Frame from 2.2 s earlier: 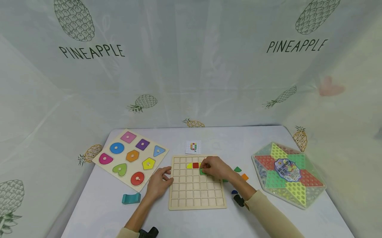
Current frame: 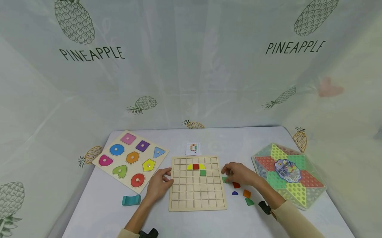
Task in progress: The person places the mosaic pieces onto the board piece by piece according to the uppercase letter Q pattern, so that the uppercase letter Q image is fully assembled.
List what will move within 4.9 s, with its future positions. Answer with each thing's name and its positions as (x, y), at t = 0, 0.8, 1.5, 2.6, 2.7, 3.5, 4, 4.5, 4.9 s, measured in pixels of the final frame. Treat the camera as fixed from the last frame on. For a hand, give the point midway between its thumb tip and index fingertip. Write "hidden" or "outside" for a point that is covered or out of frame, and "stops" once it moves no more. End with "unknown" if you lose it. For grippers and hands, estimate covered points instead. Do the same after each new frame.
green square mosaic tile: (226, 180) (225, 180) (226, 180) (214, 178) (212, 179) (204, 180) stops
right hand: (226, 180) (227, 183) (226, 183) (215, 179) (213, 179) (204, 181) stops

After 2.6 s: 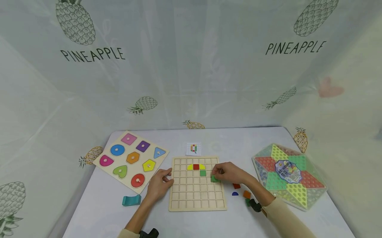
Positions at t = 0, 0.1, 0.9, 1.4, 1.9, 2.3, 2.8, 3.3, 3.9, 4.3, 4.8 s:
green square mosaic tile: (214, 178) (212, 179) (204, 181) stops
right hand: (215, 179) (213, 180) (204, 182) (203, 181) (204, 181) (204, 181) (204, 182) (204, 181) (224, 176) (239, 178) (245, 181)

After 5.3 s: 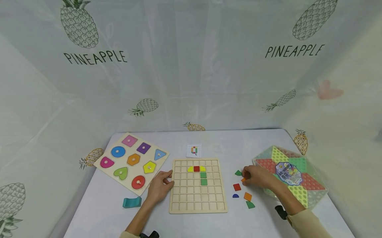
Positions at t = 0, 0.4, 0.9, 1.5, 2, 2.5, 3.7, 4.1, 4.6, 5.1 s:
orange square mosaic tile: (245, 181) (244, 181) (243, 180) (236, 179) (212, 176) (196, 175) (190, 175) stops
right hand: (246, 184) (246, 184) (246, 184) (237, 181) (212, 178) (194, 177) (189, 177) (189, 177) (190, 179) (209, 176)

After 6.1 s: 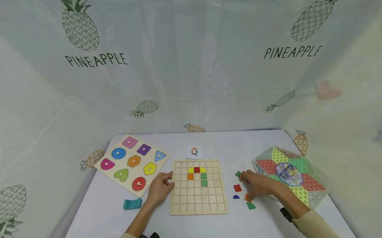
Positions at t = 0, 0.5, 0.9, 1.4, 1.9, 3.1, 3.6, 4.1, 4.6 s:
orange square mosaic tile: (248, 198) (246, 192) (242, 189) (240, 190) (232, 185) (191, 183) stops
right hand: (246, 194) (248, 195) (245, 193) (244, 193) (235, 187) (193, 184) stops

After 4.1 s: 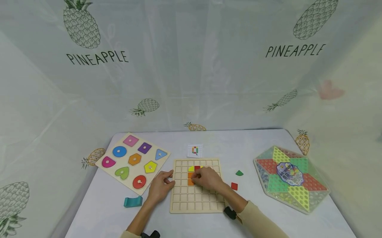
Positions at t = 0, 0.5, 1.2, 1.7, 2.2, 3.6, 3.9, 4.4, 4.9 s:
green quarter-circle mosaic tile: (239, 173) (239, 173) (239, 173) (239, 173) (239, 173) (237, 171) (231, 168) (212, 169) (195, 182)
right hand: (193, 184) (193, 185) (195, 183) (221, 172) (239, 172) (239, 175) (232, 172) (212, 172) (196, 185)

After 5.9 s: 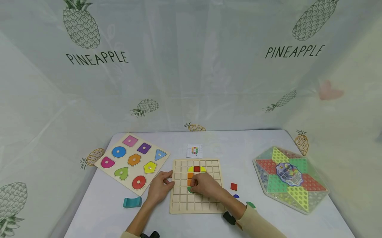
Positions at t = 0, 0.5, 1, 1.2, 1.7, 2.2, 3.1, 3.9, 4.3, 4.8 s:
green quarter-circle mosaic tile: (251, 204) (251, 204) (251, 204) (251, 204) (251, 204) (251, 204) (245, 197) (238, 187) (221, 188) (208, 189)
right hand: (192, 193) (192, 193) (193, 191) (194, 191) (208, 185) (243, 194) (246, 201) (239, 193) (224, 190) (210, 191)

